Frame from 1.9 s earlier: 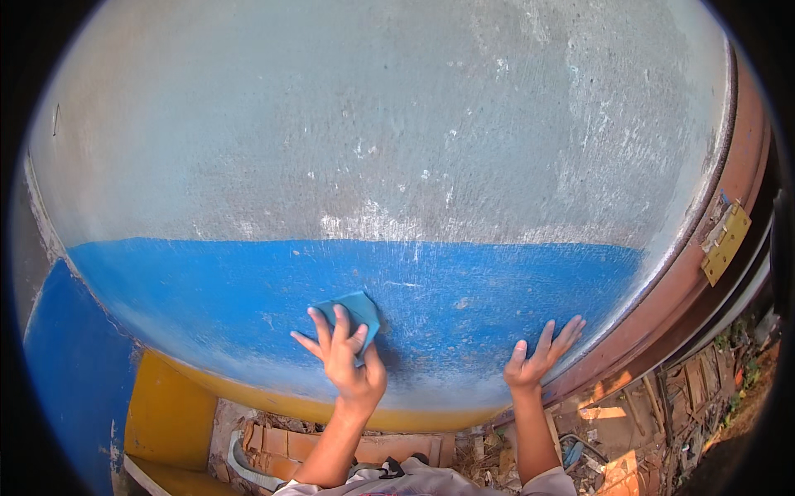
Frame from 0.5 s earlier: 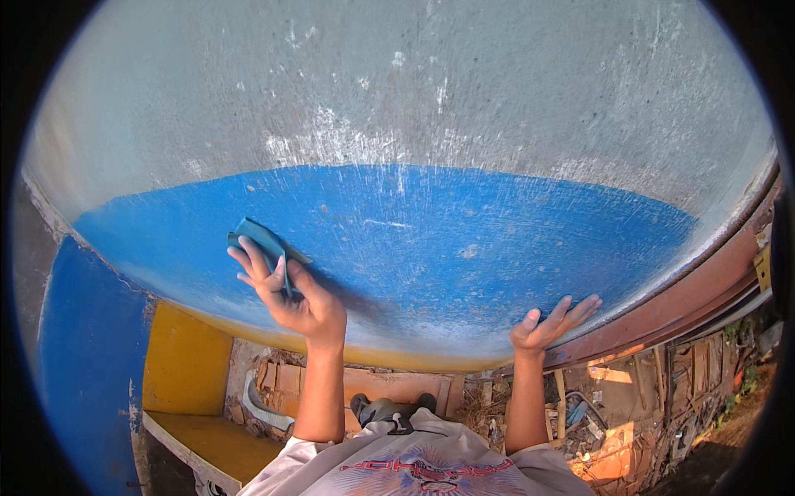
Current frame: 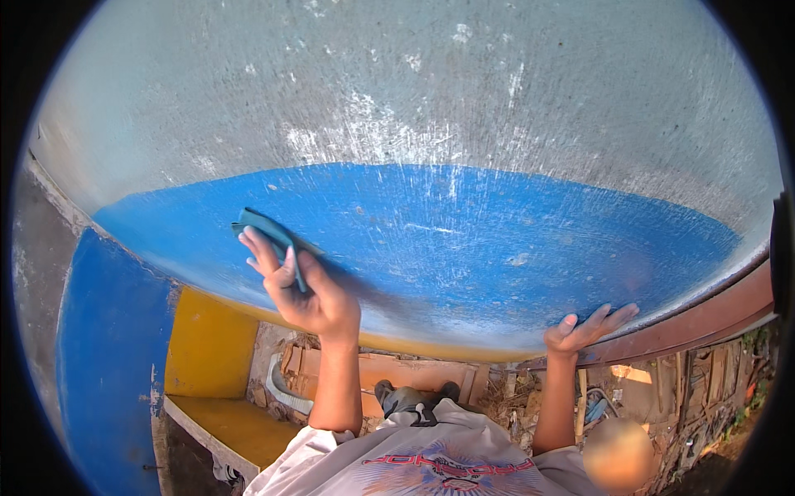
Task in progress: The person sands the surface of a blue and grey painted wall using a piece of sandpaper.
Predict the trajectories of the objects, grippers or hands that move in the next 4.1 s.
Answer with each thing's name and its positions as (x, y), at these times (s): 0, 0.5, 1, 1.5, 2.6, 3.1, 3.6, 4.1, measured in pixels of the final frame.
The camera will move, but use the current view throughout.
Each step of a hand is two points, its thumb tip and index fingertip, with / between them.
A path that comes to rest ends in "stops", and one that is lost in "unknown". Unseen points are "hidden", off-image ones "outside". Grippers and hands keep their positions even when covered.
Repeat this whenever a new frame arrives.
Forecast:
folded teal sandpaper: (271, 243) (406, 246) (346, 215) (281, 213) (226, 254) (159, 207) (146, 199) (190, 221)
left hand: (304, 257)/(291, 246) (400, 271)/(405, 269) (343, 251)/(347, 256) (283, 250)/(278, 246) (230, 266)/(228, 268) (174, 219)/(162, 218) (160, 211)/(152, 210) (199, 241)/(193, 242)
right hand: (577, 317)/(612, 304) (579, 317)/(614, 303) (583, 312)/(617, 299) (557, 301)/(603, 296) unknown

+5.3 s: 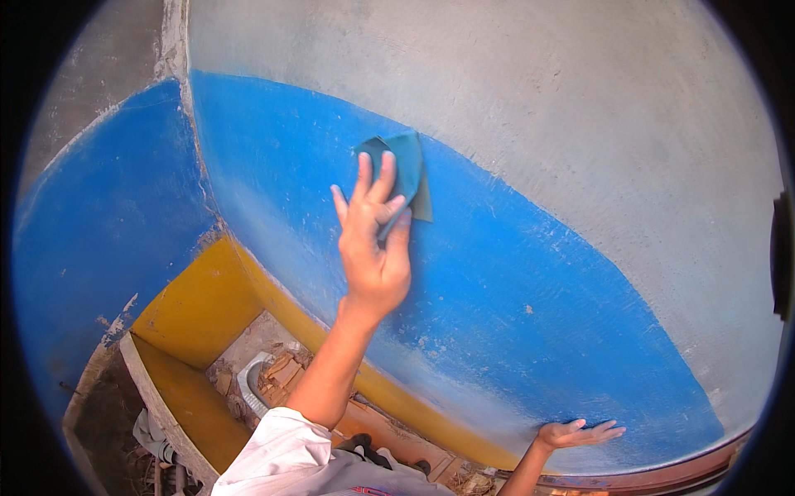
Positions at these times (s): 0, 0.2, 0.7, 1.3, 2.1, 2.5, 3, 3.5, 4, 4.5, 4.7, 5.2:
folded teal sandpaper: (396, 175) (337, 236) (276, 175) (421, 181) (468, 192) (495, 249) (436, 197) (493, 288) (413, 231) (564, 277) (545, 383) (554, 354)
left hand: (402, 211)/(401, 214) (341, 249)/(344, 249) (287, 188)/(285, 173) (399, 212)/(400, 209) (452, 228)/(457, 229) (469, 275)/(475, 280) (445, 238)/(452, 239) (461, 304)/(468, 305) (422, 262)/(427, 256) (553, 316)/(568, 309) (532, 390)/(541, 388) (559, 372)/(569, 372)

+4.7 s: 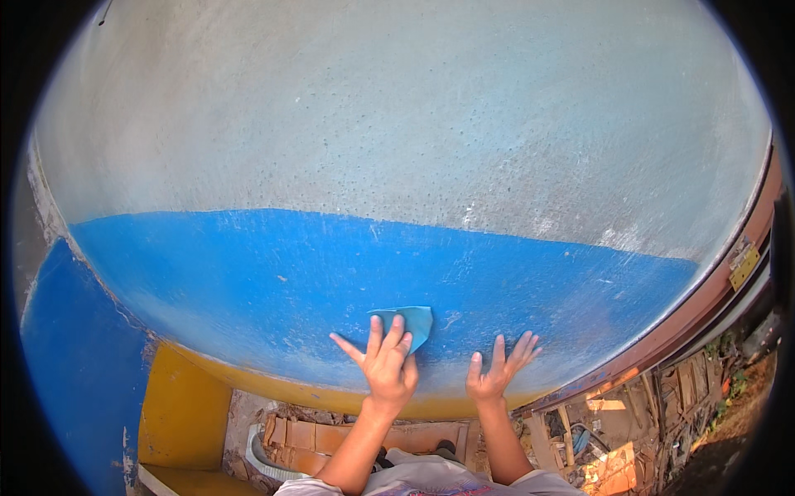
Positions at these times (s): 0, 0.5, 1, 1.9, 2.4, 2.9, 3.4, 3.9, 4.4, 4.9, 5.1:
folded teal sandpaper: (405, 327) (373, 300) (463, 264) (601, 298) (550, 330) (457, 296) (435, 275) (422, 264) (446, 323) (460, 311) (545, 285)
left hand: (397, 339)/(401, 334) (400, 312)/(403, 308) (490, 304)/(500, 295) (575, 319)/(585, 317) (536, 341)/(548, 339) (475, 311)/(485, 306) (457, 308)/(468, 299) (434, 300)/(443, 294) (433, 336)/(442, 332) (466, 329)/(474, 329) (519, 316)/(521, 321)

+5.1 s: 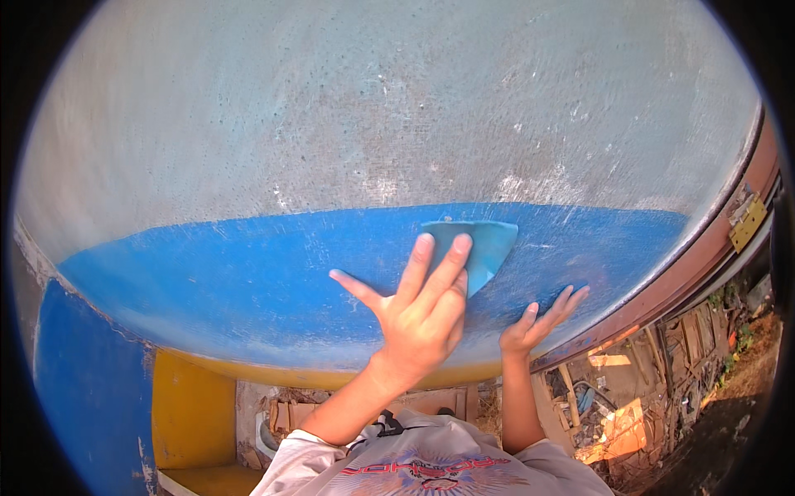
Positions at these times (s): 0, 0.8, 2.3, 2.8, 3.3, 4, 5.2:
folded teal sandpaper: (470, 252) (571, 256) (651, 269) (654, 269) (622, 285) (634, 212) (376, 244)
left hand: (439, 292)/(442, 298) (541, 289)/(542, 296) (627, 295)/(628, 287) (627, 297)/(629, 291) (608, 299)/(606, 299) (609, 250)/(598, 264) (384, 279)/(397, 274)
right hand: (535, 304)/(571, 285) (586, 300)/(612, 281) (565, 327)/(583, 311) (590, 328)/(606, 311) (591, 332)/(606, 313) (592, 323)/(600, 304) (596, 319)/(604, 297)

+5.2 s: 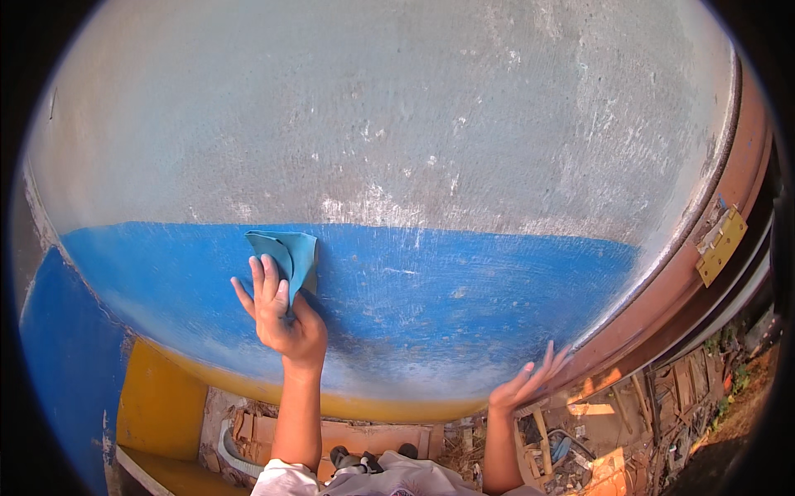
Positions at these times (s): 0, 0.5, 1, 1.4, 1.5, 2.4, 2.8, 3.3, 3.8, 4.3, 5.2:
folded teal sandpaper: (286, 259) (316, 303) (363, 323) (414, 319) (395, 261) (367, 287) (393, 279) (399, 304) (444, 329) (518, 305) (425, 291)
left hand: (293, 292)/(296, 286) (311, 331)/(312, 306) (357, 331)/(365, 309) (408, 327)/(425, 312) (391, 296)/(408, 276) (371, 333)/(353, 314) (300, 327)/(280, 297) (243, 295)/(210, 273) (233, 304)/(209, 280) (235, 313)/(216, 285) (238, 312)/(209, 287)
right hand: (534, 364)/(550, 341) (537, 353)/(563, 316) (504, 333)/(537, 300) (502, 339)/(532, 308) (502, 335)/(531, 307) (371, 342)/(359, 307) (356, 314)/(377, 268) (388, 318)/(410, 287) (411, 327)/(445, 306) (464, 313)/(513, 295) (392, 311)/(430, 277)

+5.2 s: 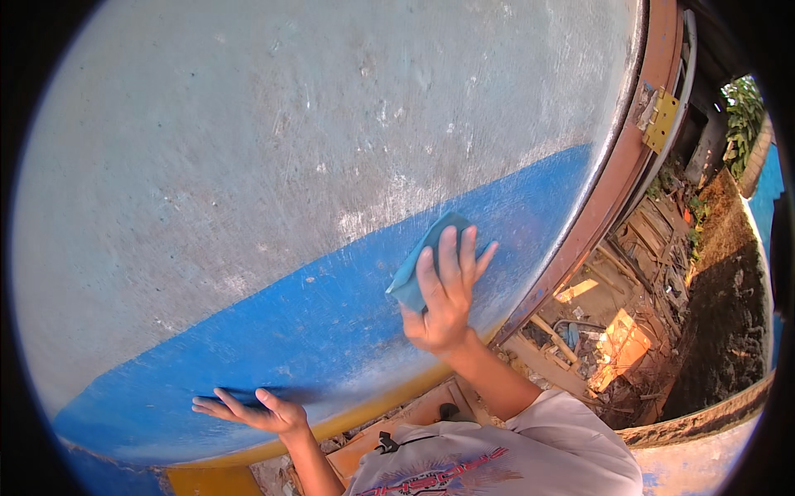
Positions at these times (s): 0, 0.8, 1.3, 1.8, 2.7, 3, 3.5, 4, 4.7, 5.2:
folded teal sandpaper: (432, 263) (440, 286) (499, 277) (534, 238) (526, 216) (546, 175) (499, 258) (501, 253) (449, 306) (475, 255)
left hand: (257, 392)/(213, 386) (260, 389)/(211, 388) (256, 389)/(205, 388) (256, 394)/(208, 396) (257, 395)/(205, 396) (249, 395)/(203, 400) (256, 397)/(209, 399) (259, 396)/(209, 402) (267, 393)/(213, 396) (235, 407)/(189, 408)
right hand: (409, 298)/(432, 248) (426, 308)/(437, 273) (475, 292)/(493, 264) (518, 255)/(534, 233) (518, 239)/(535, 203) (525, 212)/(542, 173) (485, 272)/(500, 231) (471, 277)/(496, 237) (436, 311)/(442, 284) (440, 286)/(440, 253)

